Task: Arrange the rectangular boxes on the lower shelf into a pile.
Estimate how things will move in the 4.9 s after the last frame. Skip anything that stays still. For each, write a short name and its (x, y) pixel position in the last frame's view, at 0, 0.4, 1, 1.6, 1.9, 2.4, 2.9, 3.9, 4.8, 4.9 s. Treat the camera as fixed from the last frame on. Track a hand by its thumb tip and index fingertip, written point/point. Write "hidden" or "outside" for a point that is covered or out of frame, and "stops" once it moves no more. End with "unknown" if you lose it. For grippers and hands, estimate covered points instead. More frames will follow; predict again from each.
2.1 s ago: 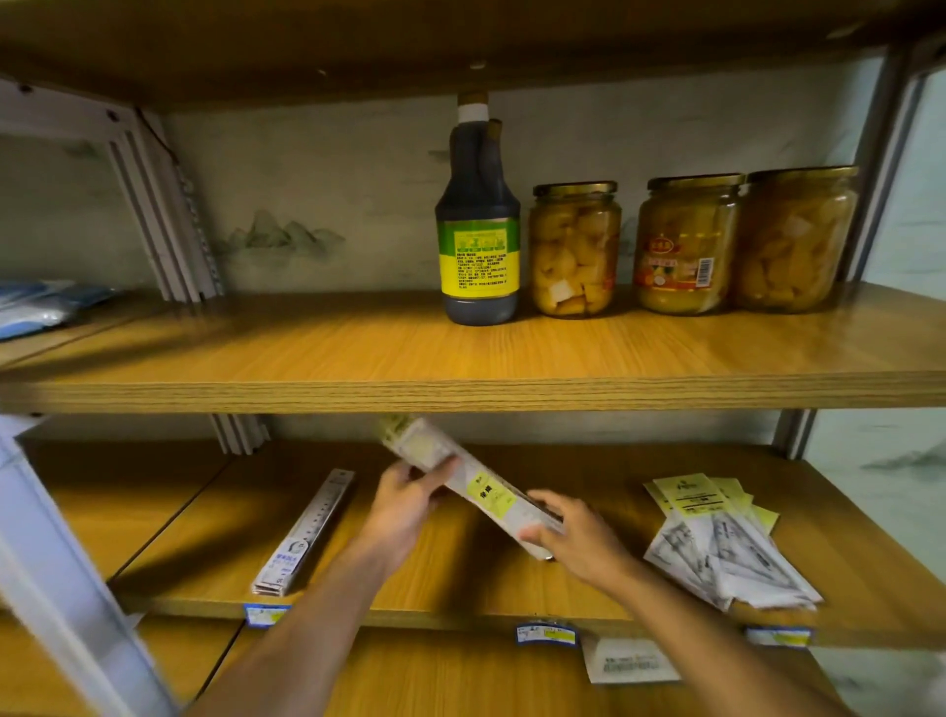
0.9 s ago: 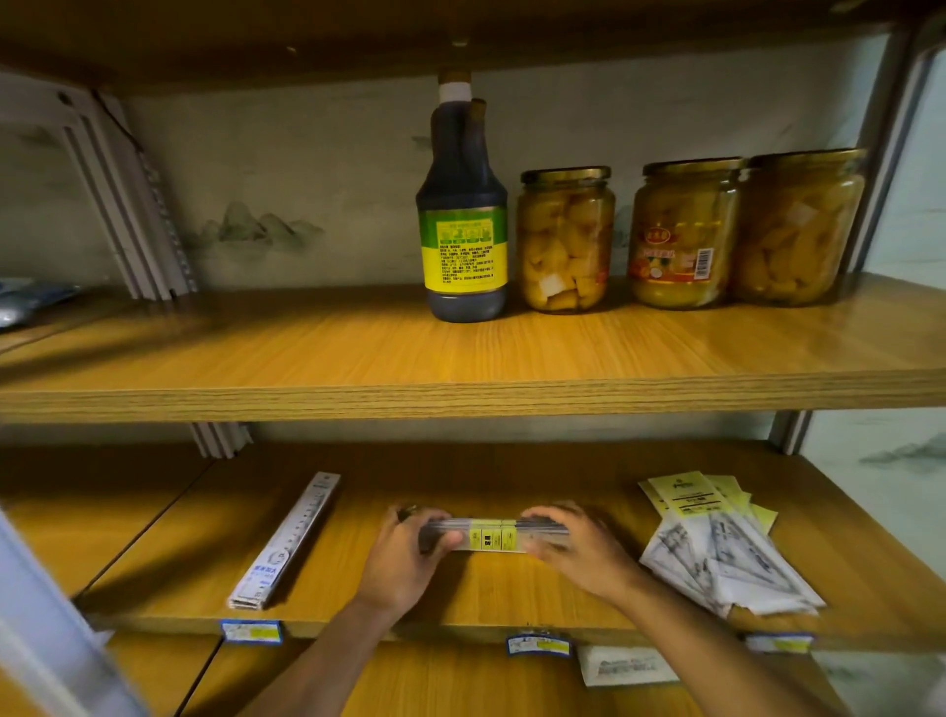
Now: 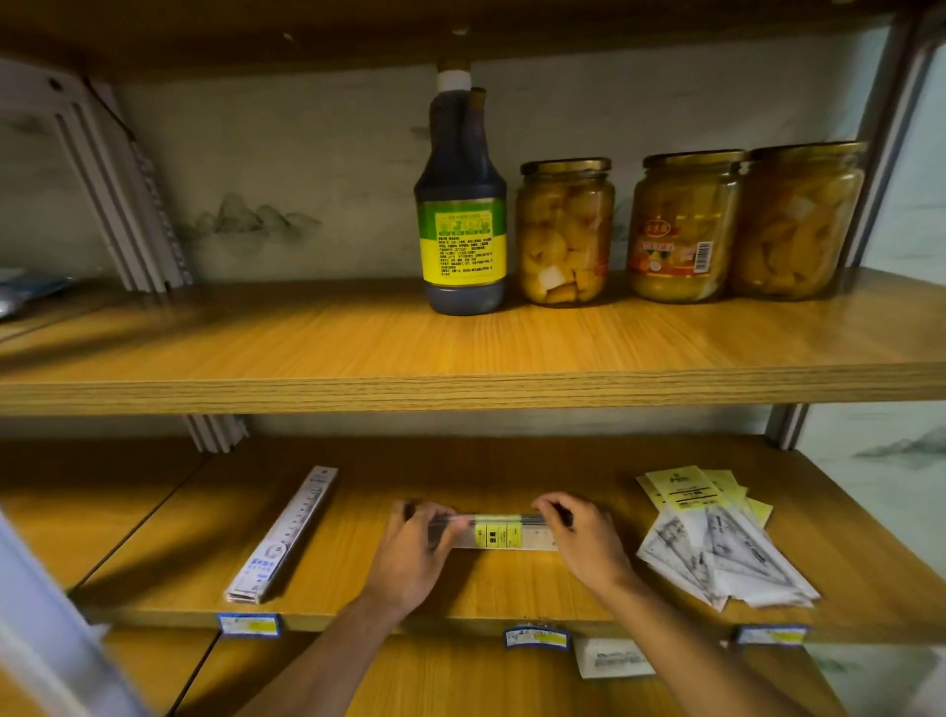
stack of long ruler packs with yellow labels: (489, 532) (491, 531) (482, 532) (480, 534) (480, 530) (505, 518) (501, 528) stops
left hand: (465, 526)/(457, 511) (465, 536)/(457, 505) (451, 538)/(445, 512) (446, 531)/(443, 507) (458, 526)/(445, 489) (503, 504)/(483, 504) (504, 521)/(502, 516) (480, 498)/(474, 502) (675, 518)/(671, 512) (687, 526)/(683, 519)
right hand: (538, 507)/(528, 503) (519, 539)/(522, 518) (514, 541)/(512, 513) (513, 542)/(509, 509) (502, 538)/(503, 513) (496, 520)/(520, 516) (496, 532)/(509, 552) (496, 520)/(490, 514) (716, 524)/(740, 508) (718, 538)/(747, 520)

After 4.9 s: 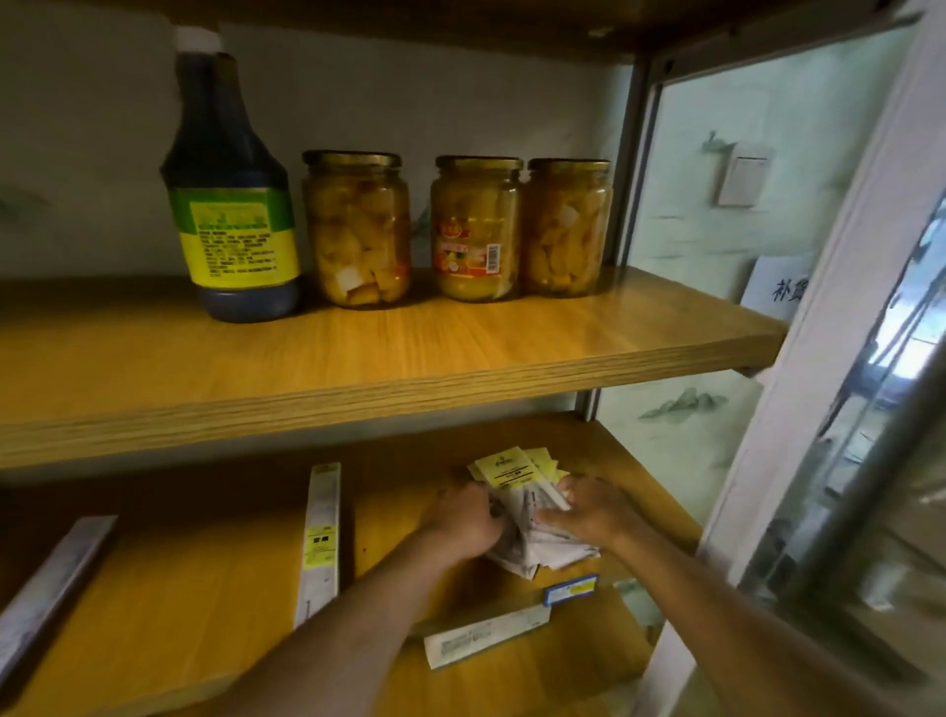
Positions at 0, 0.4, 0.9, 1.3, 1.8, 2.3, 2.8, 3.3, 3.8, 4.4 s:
set square packet with yellow header: (532, 507) (557, 506) (548, 484) (553, 473) (496, 472) (432, 487) (471, 480) (484, 482) (438, 487) (450, 503)
set square packet with yellow header: hidden hidden hidden (558, 524) (558, 524) (555, 502) (555, 461) (525, 476) (476, 491) (489, 507)
set square packet with yellow header: hidden hidden hidden hidden hidden hidden (555, 537) (555, 537) (547, 507) (543, 495)
left hand: (505, 508)/(504, 501) (511, 500)/(504, 497) (512, 502)/(508, 493) (502, 484)/(497, 474) (496, 477)/(479, 470) (432, 495)/(429, 482) (483, 488)/(458, 478) (494, 487)/(482, 479) (440, 491)/(433, 474) (458, 507)/(446, 501)
right hand: (532, 513)/(557, 491) (549, 509)/(568, 502) (552, 488)/(554, 467) (558, 465)/(563, 447) (515, 477)/(519, 462) (543, 509)/(559, 486) (556, 465)/(559, 451) (513, 483)/(504, 457) (522, 485)/(535, 483) (555, 511)/(551, 486)

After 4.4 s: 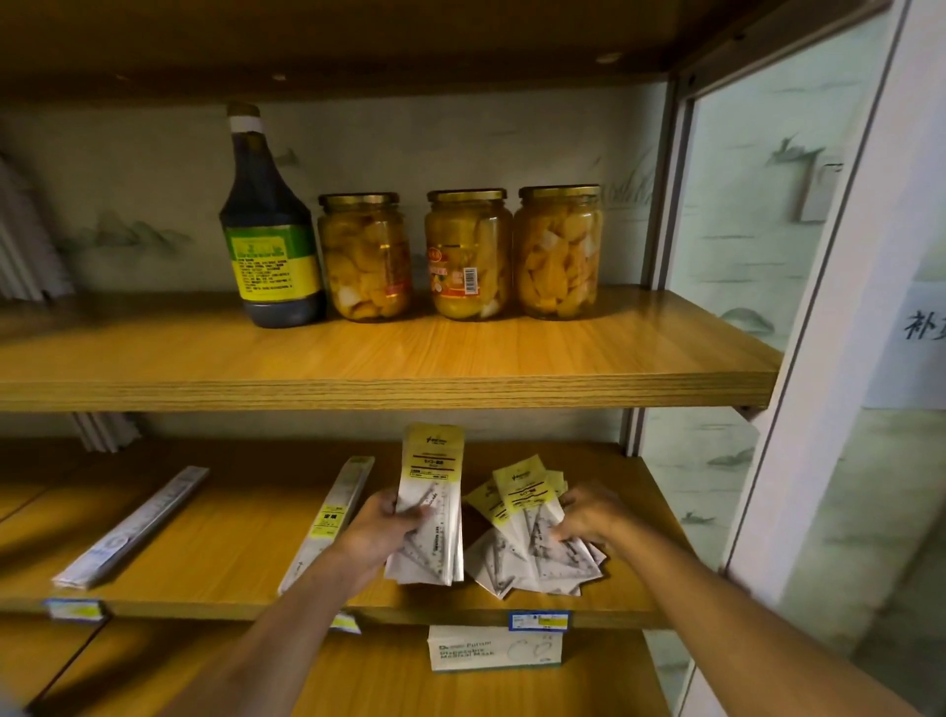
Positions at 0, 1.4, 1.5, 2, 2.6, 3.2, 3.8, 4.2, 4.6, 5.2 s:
set square packet with yellow header: (426, 504) (455, 493) (452, 494) (417, 491) (424, 498) (476, 483) (448, 493) (436, 509) (452, 505) (465, 500)
set square packet with yellow header: (542, 520) (495, 492) (494, 493) hidden hidden hidden hidden hidden hidden hidden
set square packet with yellow header: hidden hidden hidden (530, 526) (544, 526) (531, 481) hidden hidden hidden hidden
set square packet with yellow header: hidden hidden hidden hidden hidden (567, 566) (567, 566) (560, 534) (576, 525) (543, 510)
left hand: (435, 510)/(432, 504) (457, 502)/(456, 489) (457, 502)/(458, 492) (420, 498)/(423, 490) (428, 506)/(428, 505) (481, 488)/(480, 488) (450, 502)/(448, 497) (440, 517)/(435, 504) (459, 517)/(453, 502) (462, 510)/(467, 498)
right hand: (550, 539)/(559, 514) (492, 499)/(488, 471) (490, 494)/(480, 474) (524, 505)/(538, 490) (547, 518)/(551, 500) (528, 478)/(531, 463) (530, 488)/(534, 482) (539, 552)/(567, 516) (569, 523)/(570, 513) (510, 499)/(499, 486)

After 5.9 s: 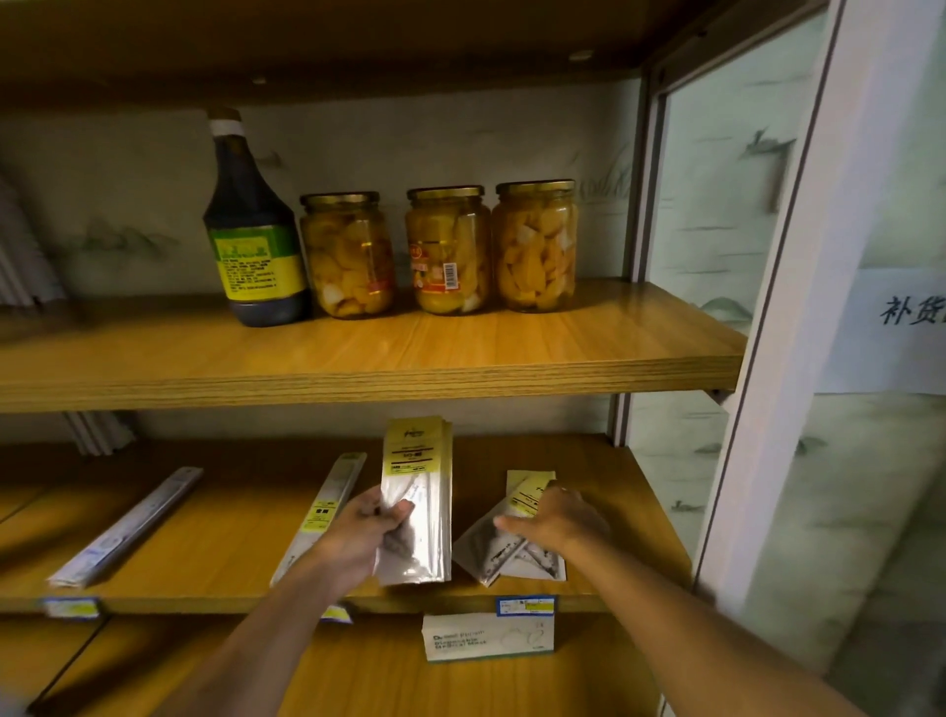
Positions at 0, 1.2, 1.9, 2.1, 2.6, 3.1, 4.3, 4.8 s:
set square packet with yellow header: (412, 500) (437, 486) (453, 484) (426, 492) (429, 501) (427, 506) (482, 476) (495, 481)
set square packet with yellow header: (503, 532) (530, 482) (506, 509) hidden hidden hidden hidden hidden
set square packet with yellow header: (535, 538) (535, 538) (535, 538) (538, 529) (565, 524) (553, 526) (528, 482) hidden
left hand: (412, 506)/(413, 505) (437, 495)/(439, 496) (452, 488)/(453, 487) (426, 496)/(426, 494) (433, 505)/(430, 510) (429, 513)/(426, 513) (480, 484)/(481, 469) (487, 508)/(488, 479)
right hand: (497, 518)/(539, 508) (531, 474)/(539, 468) (500, 460)/(500, 457) (504, 506)/(535, 494) (562, 562)/(570, 525) (541, 535)/(565, 516) (500, 471)/(503, 458) (503, 496)/(504, 493)

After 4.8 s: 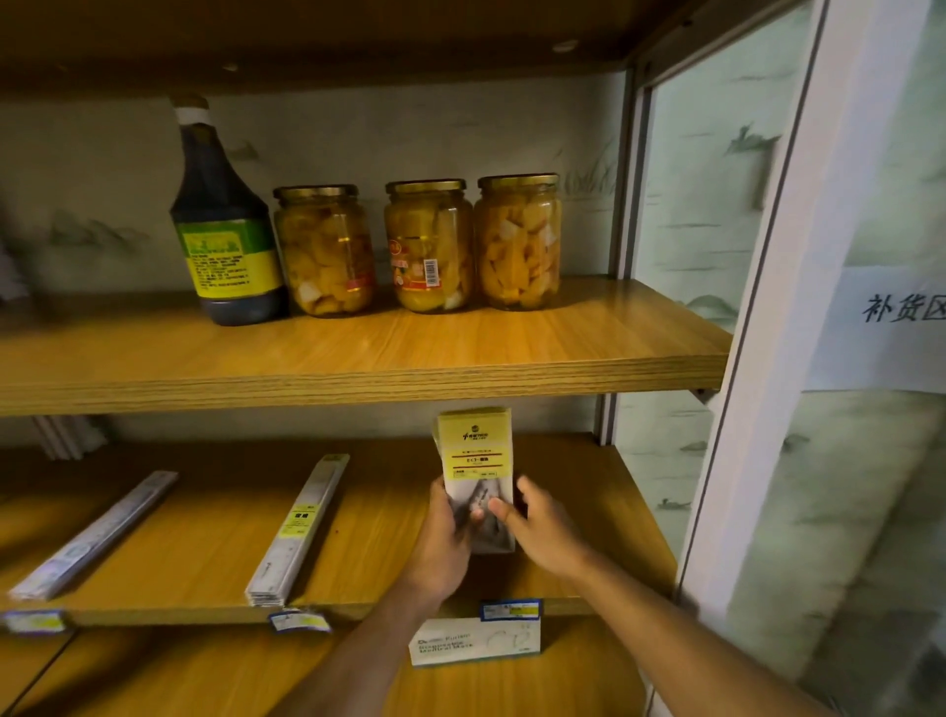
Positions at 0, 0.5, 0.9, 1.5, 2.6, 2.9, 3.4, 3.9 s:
set square packet with yellow header: (479, 483) (480, 486) (480, 488) (470, 481) (472, 523) (482, 505) (497, 498) (505, 514)
left hand: (471, 511)/(472, 481) (483, 527)/(475, 478) (488, 524)/(468, 477) (463, 503)/(443, 479) (473, 518)/(468, 486) (462, 486)/(451, 436) (495, 498)/(476, 487) (502, 498)/(499, 507)
right hand: (487, 498)/(488, 495) (488, 510)/(491, 506) (485, 513)/(490, 504) (512, 511)/(520, 470) (483, 532)/(476, 490) (481, 501)/(484, 473) (503, 500)/(517, 489) (513, 510)/(521, 517)

